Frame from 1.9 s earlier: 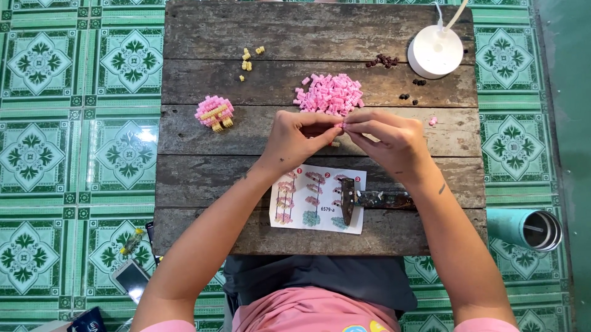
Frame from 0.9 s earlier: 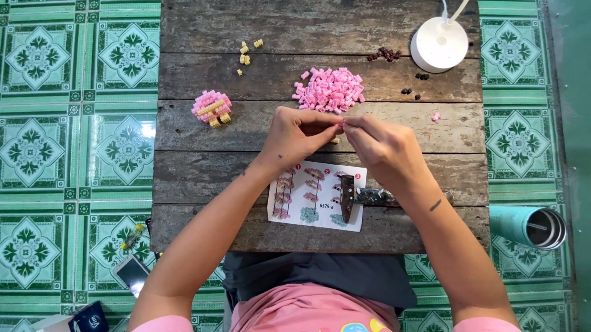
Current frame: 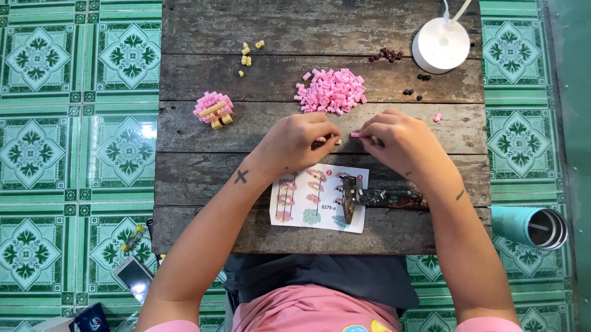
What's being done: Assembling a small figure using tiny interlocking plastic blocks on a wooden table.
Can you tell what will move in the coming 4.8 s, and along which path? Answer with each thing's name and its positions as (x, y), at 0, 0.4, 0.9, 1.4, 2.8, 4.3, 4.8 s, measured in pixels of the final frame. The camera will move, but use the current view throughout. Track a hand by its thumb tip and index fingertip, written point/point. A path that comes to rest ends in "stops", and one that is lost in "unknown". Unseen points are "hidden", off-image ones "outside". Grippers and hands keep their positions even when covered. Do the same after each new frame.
right hand: (367, 141)/(369, 139) (365, 142)/(368, 138) (364, 143)/(367, 139) (359, 143)/(362, 140) (351, 146)/(353, 144) stops

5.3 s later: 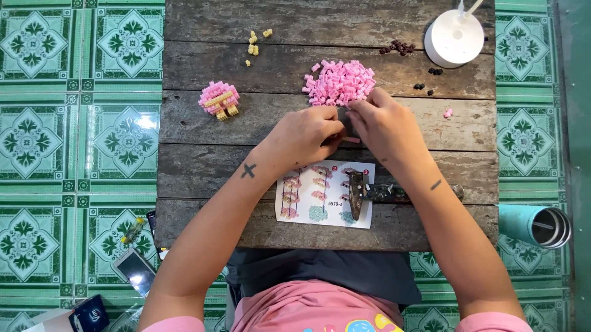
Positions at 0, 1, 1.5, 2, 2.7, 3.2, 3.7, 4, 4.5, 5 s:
pink, yellow and red block strip: (345, 138) (344, 107) (345, 107) (346, 109) (347, 110) (348, 112) (349, 117) (343, 132) (321, 150) (320, 184)
hammer with paint-flecked handle: (389, 193) (389, 193) (389, 193) (389, 193) (389, 193) (389, 193) (389, 193) (389, 193) (389, 193) (447, 191)
left hand: (337, 143)/(337, 136) (350, 118)/(352, 107) (351, 115)/(350, 103) (351, 120)/(350, 103) (352, 121)/(350, 108) (355, 123)/(354, 111) (354, 130)/(356, 113) (343, 132)/(347, 118) (313, 151)/(320, 150) (312, 186)/(312, 186)
right hand: (353, 116)/(353, 107) (359, 125)/(356, 113) (367, 120)/(362, 112) (362, 123)/(360, 115) (357, 123)/(358, 114) (359, 127)/(360, 117) (362, 132)/(367, 123) (358, 140)/(355, 136) (351, 198)/(347, 161) (365, 213)/(355, 191)

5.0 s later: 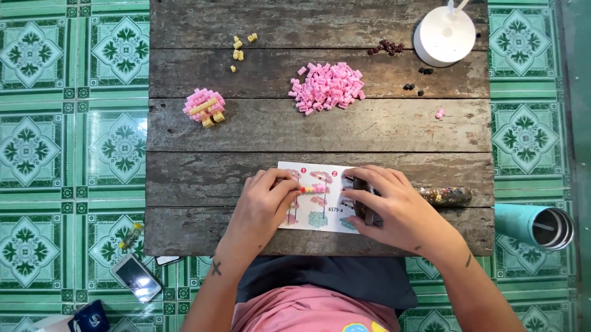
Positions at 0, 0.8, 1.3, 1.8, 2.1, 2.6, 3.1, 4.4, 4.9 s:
pink, yellow and red block strip: (307, 189) (304, 192) (305, 193) (313, 199) (314, 202) (312, 203) (300, 194) (313, 204) (312, 204)
hammer with paint-flecked handle: (428, 196) (380, 194) (328, 195) stops
right hand: (353, 217)/(342, 195) (329, 195)/(321, 194) (324, 194)/(327, 195) (323, 105)/(325, 105) (326, 164)/(327, 159) (334, 186)/(330, 186) (311, 192)/(306, 191) (319, 144)/(315, 143) (330, 196)/(330, 192)

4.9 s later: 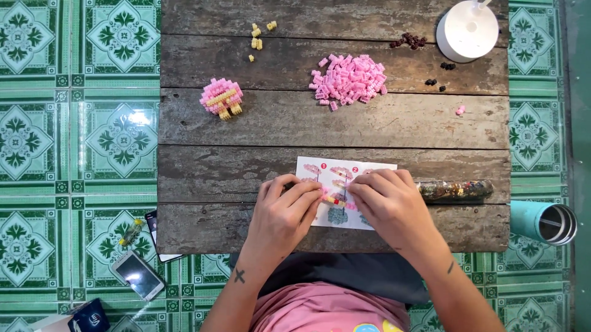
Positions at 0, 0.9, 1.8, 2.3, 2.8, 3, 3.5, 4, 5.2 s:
small pink block: hidden hidden hidden hidden (348, 136) (351, 141) (382, 181) (350, 182) (335, 187)
right hand: (352, 193)/(351, 189) (335, 189)/(333, 186) (350, 106)/(342, 108) (348, 113)/(346, 119) (357, 136)/(355, 134) (353, 144)/(356, 144) (384, 184)/(377, 180) (357, 186)/(356, 185) (342, 190)/(338, 191)

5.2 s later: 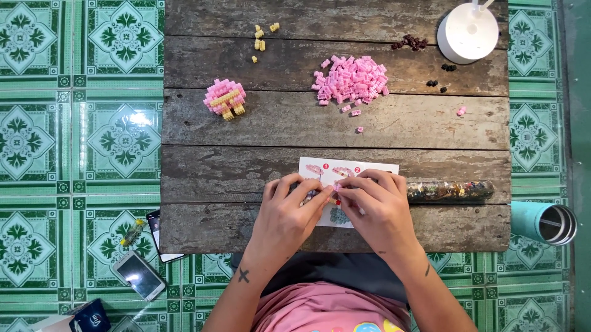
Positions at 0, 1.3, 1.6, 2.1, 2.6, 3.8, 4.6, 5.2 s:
tiny pink block: (359, 129) (350, 187) (341, 185) (339, 185) (337, 184) hidden hidden hidden
small pink block: (356, 113) (356, 113) (356, 113) (356, 113) (356, 113) (356, 113) (351, 178) (340, 184)
right hand: (344, 191)/(340, 191) (354, 188)/(352, 187) (351, 191)/(349, 189) (349, 187)/(348, 188) (343, 186)/(344, 187) (361, 115)/(361, 112) (364, 187)/(358, 184) (343, 191)/(344, 190)

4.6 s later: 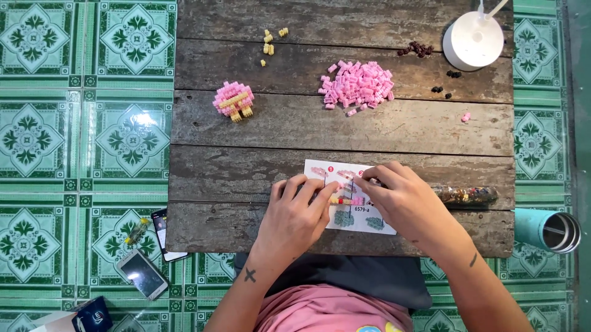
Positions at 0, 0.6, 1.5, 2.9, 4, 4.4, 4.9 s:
small pink block: (356, 181) (345, 186) (343, 185) hidden hidden hidden hidden
right hand: (368, 189)/(362, 187) (348, 193)/(348, 192) (348, 193)/(347, 192) (352, 193)/(351, 190) (337, 115)/(338, 111) (362, 163)/(359, 159) (372, 188)/(372, 191)

